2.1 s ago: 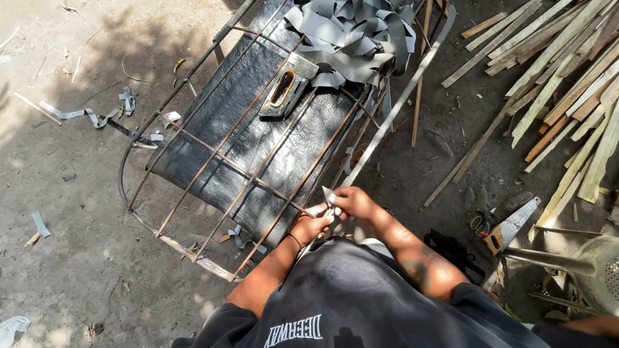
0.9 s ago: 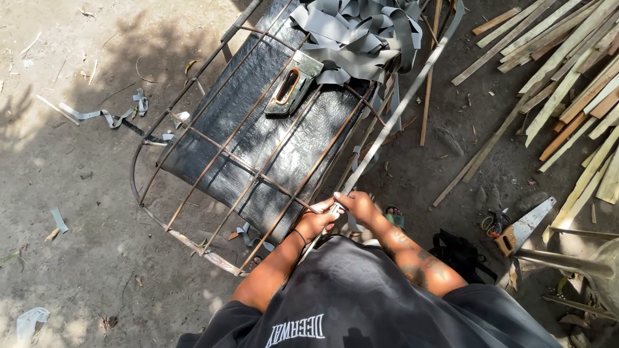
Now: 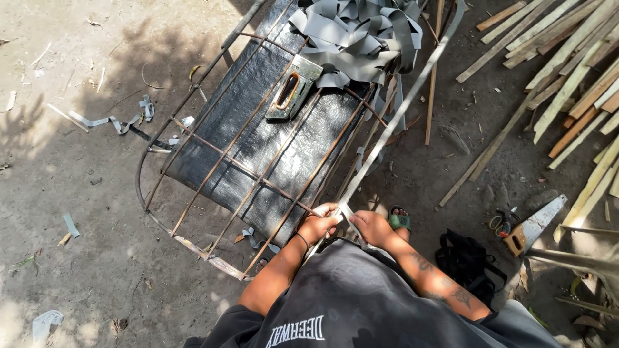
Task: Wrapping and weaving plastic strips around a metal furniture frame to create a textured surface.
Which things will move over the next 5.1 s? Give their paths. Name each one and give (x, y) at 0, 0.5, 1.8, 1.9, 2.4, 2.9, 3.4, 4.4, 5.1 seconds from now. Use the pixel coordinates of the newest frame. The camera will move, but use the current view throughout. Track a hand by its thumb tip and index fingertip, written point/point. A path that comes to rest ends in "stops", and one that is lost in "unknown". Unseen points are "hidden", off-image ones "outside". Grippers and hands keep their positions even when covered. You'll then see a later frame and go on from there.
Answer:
grey plastic strip: (347, 215) (333, 213) (355, 207) (365, 222) (344, 208) (348, 221) (335, 216) (329, 212) (344, 209)
left hand: (340, 219)/(343, 207) (339, 216)/(342, 212) (339, 218)/(337, 205) (337, 220)/(338, 205) (337, 216)/(338, 201) (338, 216)/(341, 204) (333, 203)/(339, 216) (340, 220)/(343, 219) (334, 214)/(338, 213)
right hand: (352, 215)/(353, 224) (332, 204)/(325, 199) (375, 203)/(365, 223) (386, 228)/(393, 252) (338, 191)/(348, 201) (352, 214)/(361, 228) (329, 206)/(332, 213) (337, 203)/(339, 211) (359, 193)/(348, 214)

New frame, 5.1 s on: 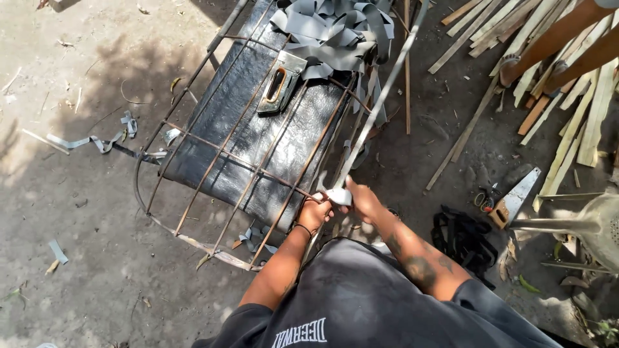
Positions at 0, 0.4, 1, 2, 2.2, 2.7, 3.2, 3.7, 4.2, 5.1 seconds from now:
grey plastic strip: (339, 196) (353, 213) (328, 207) (332, 193) (336, 203) (333, 226) (318, 195) (325, 198) (341, 216) (318, 198)
left hand: (330, 203)/(333, 202) (333, 201)/(334, 195) (327, 194)/(337, 208) (333, 201)/(330, 199) (327, 205)/(330, 204) (323, 197)/(329, 216) (323, 200)/(328, 205) stops
right hand: (351, 179)/(344, 200) (357, 210)/(366, 230) (321, 202)/(323, 202) (335, 185)/(331, 194) (339, 197)/(340, 211) (322, 206)/(332, 214) (315, 202)/(314, 203) (327, 190)/(328, 197) (341, 208)/(344, 220) (317, 201)/(315, 201)

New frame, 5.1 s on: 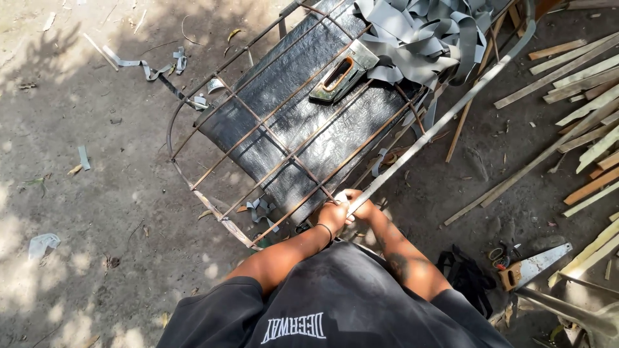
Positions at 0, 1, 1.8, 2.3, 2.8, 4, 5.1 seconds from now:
grey plastic strip: (342, 199) (355, 222) (338, 197) (346, 199) (354, 226) (330, 208) (343, 227)
left hand: (347, 204)/(350, 213) (351, 214)/(353, 212) (342, 200)/(346, 215) (349, 216)/(349, 217) (347, 217)/(347, 219) (337, 214)/(342, 233) (331, 216)/(331, 235)
right hand: (340, 201)/(338, 201) (355, 219)/(355, 236) (331, 198)/(335, 201) (366, 198)/(360, 198) (349, 212)/(353, 226) (328, 213)/(332, 215) (344, 226)/(352, 236)

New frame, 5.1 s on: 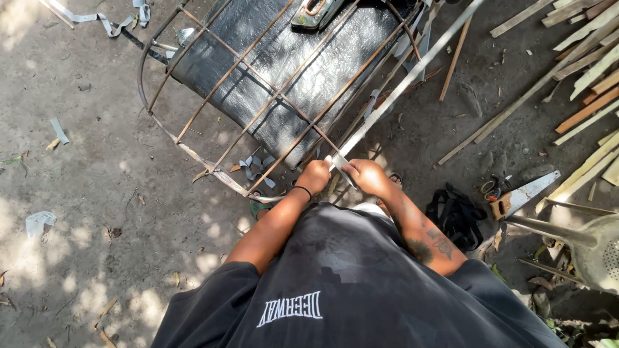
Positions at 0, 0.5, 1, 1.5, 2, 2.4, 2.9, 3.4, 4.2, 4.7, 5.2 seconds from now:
grey plastic strip: (342, 167) (343, 165) (331, 153) (328, 155) (337, 160) (339, 164) (333, 164) (333, 162) hidden hidden hidden
long grey plastic strip: hidden hidden hidden hidden hidden hidden hidden hidden outside (392, 12) (346, 191)
left hand: (329, 158)/(331, 177) (328, 160)/(330, 177) (324, 150)/(331, 179) (329, 156)/(328, 173) (334, 172)/(338, 162) (334, 173)/(340, 161) (333, 157)/(336, 185) (327, 153)/(332, 171) (333, 166)/(330, 157) (330, 166)/(331, 167) (334, 164)/(333, 158)
right hand: (343, 165)/(352, 175) (349, 172)/(353, 181) (328, 158)/(324, 160) (341, 165)/(342, 175) (333, 160)/(346, 173) (342, 167)/(348, 176) (333, 166)/(336, 171) (345, 161)/(348, 161) outside (417, 74)/(423, 37) (362, 198)/(362, 197)

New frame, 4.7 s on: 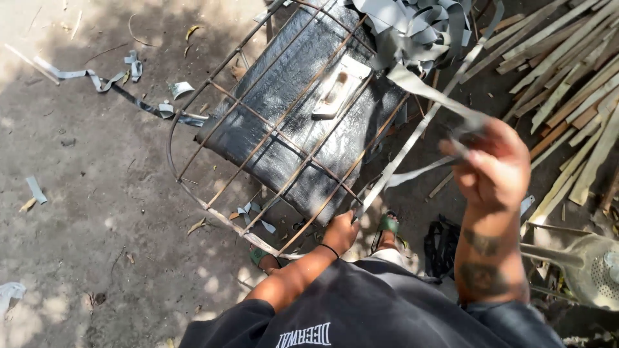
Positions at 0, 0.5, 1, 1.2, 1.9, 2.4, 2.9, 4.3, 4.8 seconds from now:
long grey plastic strip: (447, 104) (388, 248) (413, 320) (421, 346) (362, 210) (355, 207) (370, 220) (358, 205) (404, 266)
left hand: (360, 220)/(358, 220) (364, 218)/(359, 211) (361, 218)/(356, 208) (358, 221)/(355, 210) (359, 224)/(355, 215) (361, 217)/(350, 202) (356, 203)/(362, 222) (363, 213)/(359, 217) (418, 287)/(413, 288)
right hand: (474, 154)/(478, 126) (407, 255)/(403, 252) (417, 328)/(394, 328) outside/(404, 346) (364, 210)/(364, 205) (359, 200)/(365, 197) (378, 223)/(380, 227) (370, 202)/(362, 223) (365, 217)/(370, 227)

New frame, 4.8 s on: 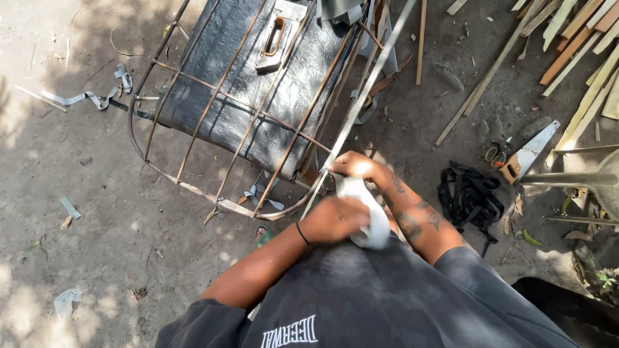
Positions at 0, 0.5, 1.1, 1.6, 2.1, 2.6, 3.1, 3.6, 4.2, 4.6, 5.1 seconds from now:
long grey plastic strip: (366, 208) (329, 179) (326, 167) (322, 167) (333, 174) (367, 227) (353, 220) (319, 167) (335, 174) (369, 227) (358, 225)
left hand: (365, 220)/(365, 224) (319, 167)/(326, 189) (318, 160)/(330, 188) (321, 164)/(327, 179) (357, 189)/(347, 188) (318, 168)/(318, 175) (319, 165)/(329, 190) (320, 166)/(325, 182) (351, 202)/(346, 197) (320, 179)/(319, 179) (321, 169)/(325, 191)
right hand: (329, 170)/(337, 179) (329, 172)/(335, 181) (328, 172)/(332, 176) (328, 169)/(332, 173) (328, 170)/(331, 177) (331, 175)/(336, 179) (327, 181)/(335, 186) (324, 171)/(322, 172) (325, 170)/(327, 176) (328, 177)/(334, 183) (332, 191)/(339, 197)

